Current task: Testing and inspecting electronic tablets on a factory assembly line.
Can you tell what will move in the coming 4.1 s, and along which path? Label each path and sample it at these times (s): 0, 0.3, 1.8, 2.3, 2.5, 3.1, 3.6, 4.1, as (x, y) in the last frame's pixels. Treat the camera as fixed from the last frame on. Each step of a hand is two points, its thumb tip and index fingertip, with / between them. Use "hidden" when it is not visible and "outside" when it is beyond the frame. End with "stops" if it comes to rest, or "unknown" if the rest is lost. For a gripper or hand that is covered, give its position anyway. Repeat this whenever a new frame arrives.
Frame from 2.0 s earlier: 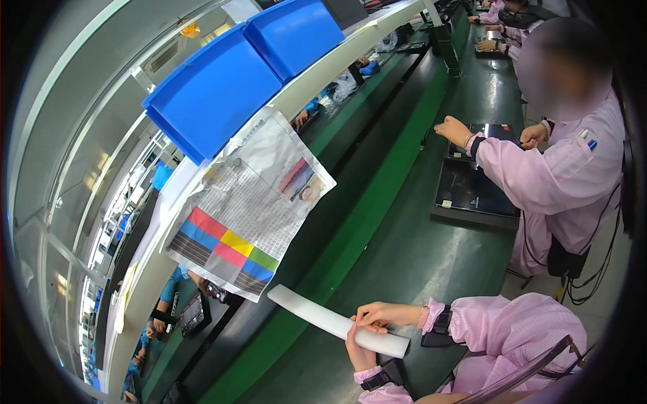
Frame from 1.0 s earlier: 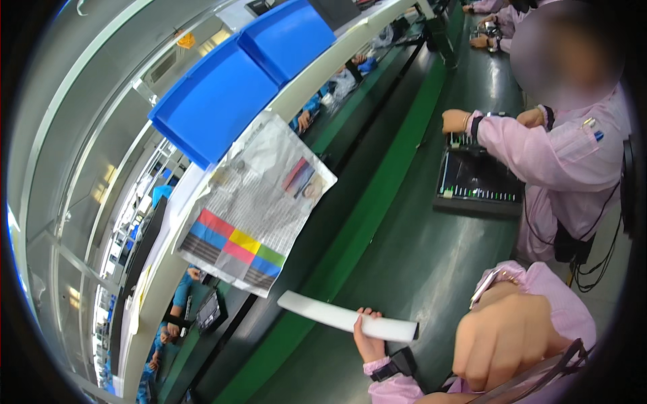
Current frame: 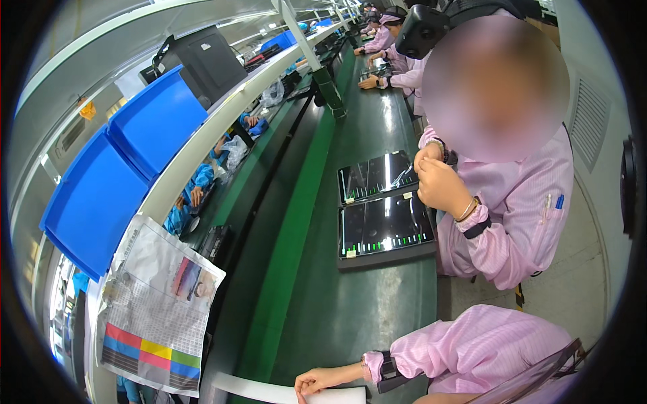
left hand: (295, 391)/(298, 379) (300, 395)/(304, 382) (299, 399)/(305, 387) (304, 397)/(309, 385) (307, 394)/(313, 384) stops

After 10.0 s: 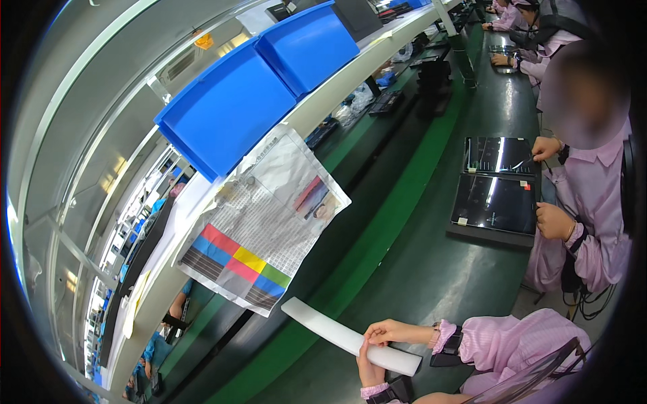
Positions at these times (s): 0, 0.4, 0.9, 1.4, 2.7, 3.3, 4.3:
right hand: (370, 341)/(366, 343) (369, 335)/(368, 344) (370, 336)/(368, 344) (431, 333)/(409, 342) (543, 371)/outside (527, 370)/outside (418, 379)/(428, 383)

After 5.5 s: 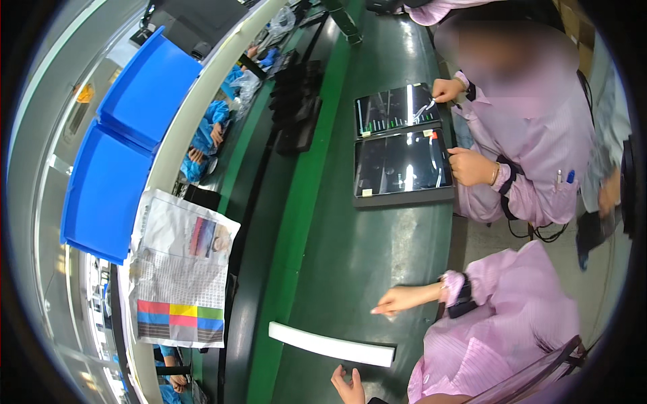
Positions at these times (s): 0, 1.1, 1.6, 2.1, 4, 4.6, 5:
left hand: (355, 373)/(340, 369) (379, 343)/(368, 334) (374, 338)/(364, 330) (372, 339)/(363, 331) (373, 350)/(367, 343) (378, 354)/(372, 347) (400, 382)/(398, 373)
right hand: (377, 314)/(393, 318) (487, 272)/(482, 270) (491, 319)/(486, 318) (444, 181)/(432, 194) (462, 144)/(460, 159) (454, 159)/(448, 171) (467, 316)/(470, 314)

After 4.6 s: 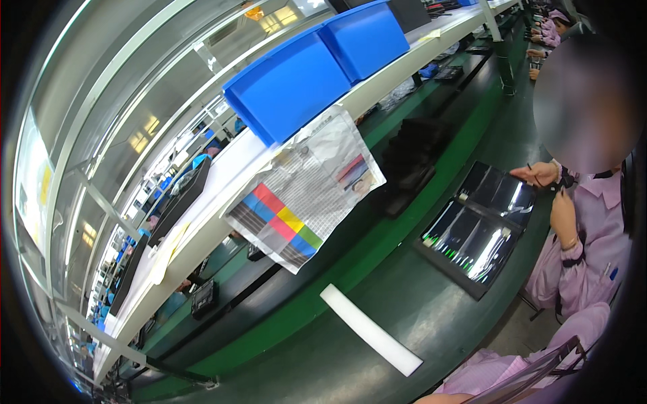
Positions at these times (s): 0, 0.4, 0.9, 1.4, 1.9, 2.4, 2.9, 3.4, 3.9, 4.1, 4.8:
white foam strip: (369, 331) (369, 331) (368, 330) (344, 358) stops
black tablet with stickers: (471, 241) (471, 241) (425, 290) (388, 329) (384, 330) (382, 331) (382, 331) (382, 331) (382, 331) (380, 332) (368, 334)
black tablet with stickers: (497, 193) (497, 193) (468, 238) (438, 282) stops
black foam tray: (449, 270) (449, 270) (396, 317) (360, 357) (356, 359) (347, 338) stops
left hand: (400, 362)/(398, 354) (402, 396)/(404, 388) (402, 353)/(383, 335) (370, 387)/(354, 369) (359, 350)/(347, 333) (375, 361)/(345, 347) (373, 355)/(339, 337) (370, 360)/(338, 342) (350, 375)/(350, 365) (344, 365)/(354, 362) (340, 375)/(351, 363)
right hand: (549, 228)/(540, 235) (491, 366)/(491, 369) (481, 211)/(486, 214) (469, 261)/(467, 253) (469, 270)/(469, 259) (457, 281)/(455, 257) (429, 301)/(423, 277) (418, 302)/(418, 278) (420, 337)/(419, 321) (424, 327)/(418, 319) (403, 300)/(401, 271)

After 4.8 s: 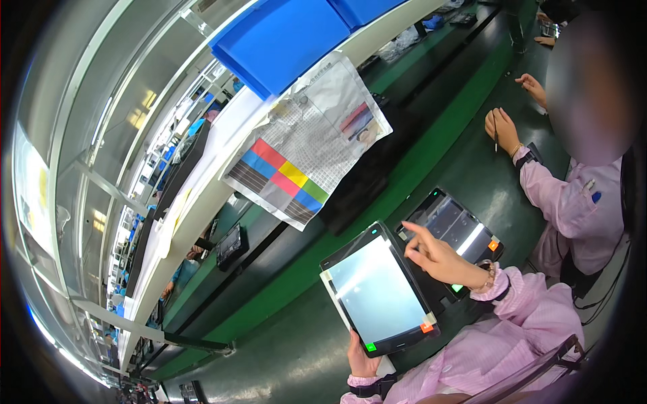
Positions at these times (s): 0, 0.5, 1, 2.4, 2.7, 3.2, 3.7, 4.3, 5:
black tablet with stickers: (378, 291) (393, 286) (375, 282) (319, 208) (321, 207) (324, 205) (326, 204) (381, 234) (365, 221)
left hand: (351, 335)/(362, 322) (366, 333)/(380, 320) (346, 330)/(367, 313) unknown
right hand: (414, 257)/(410, 227) (412, 242)/(410, 212) (407, 241)/(392, 255) (361, 161)/(339, 179) (363, 160)/(341, 179) (366, 160)/(344, 178) (369, 160)/(347, 178) (426, 196)/(408, 210) (420, 187)/(406, 208)

